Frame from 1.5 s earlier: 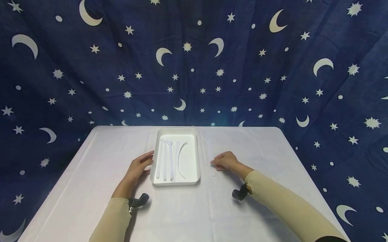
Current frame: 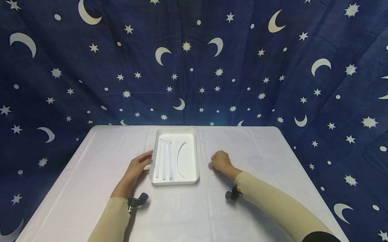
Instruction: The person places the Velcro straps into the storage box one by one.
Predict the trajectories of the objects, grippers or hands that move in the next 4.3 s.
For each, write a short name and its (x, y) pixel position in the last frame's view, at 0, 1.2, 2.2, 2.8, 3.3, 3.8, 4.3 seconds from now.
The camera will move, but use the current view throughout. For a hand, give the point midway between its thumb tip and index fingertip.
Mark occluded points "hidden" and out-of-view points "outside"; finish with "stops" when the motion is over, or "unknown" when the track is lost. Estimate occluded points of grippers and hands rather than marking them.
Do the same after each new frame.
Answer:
straight white Velcro strap: (210, 156) (209, 156) (209, 155) (209, 154) (208, 152) (204, 151) (199, 152)
right hand: (212, 165) (212, 162) (212, 162) (212, 161) (212, 158) (208, 157) (202, 159)

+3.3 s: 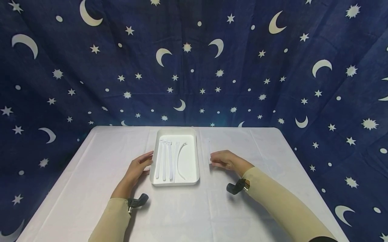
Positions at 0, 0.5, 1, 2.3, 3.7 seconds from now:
straight white Velcro strap: (209, 153) (205, 152) (200, 152) (187, 156) (179, 159)
right hand: (212, 159) (209, 158) (202, 160) (189, 162) (184, 168)

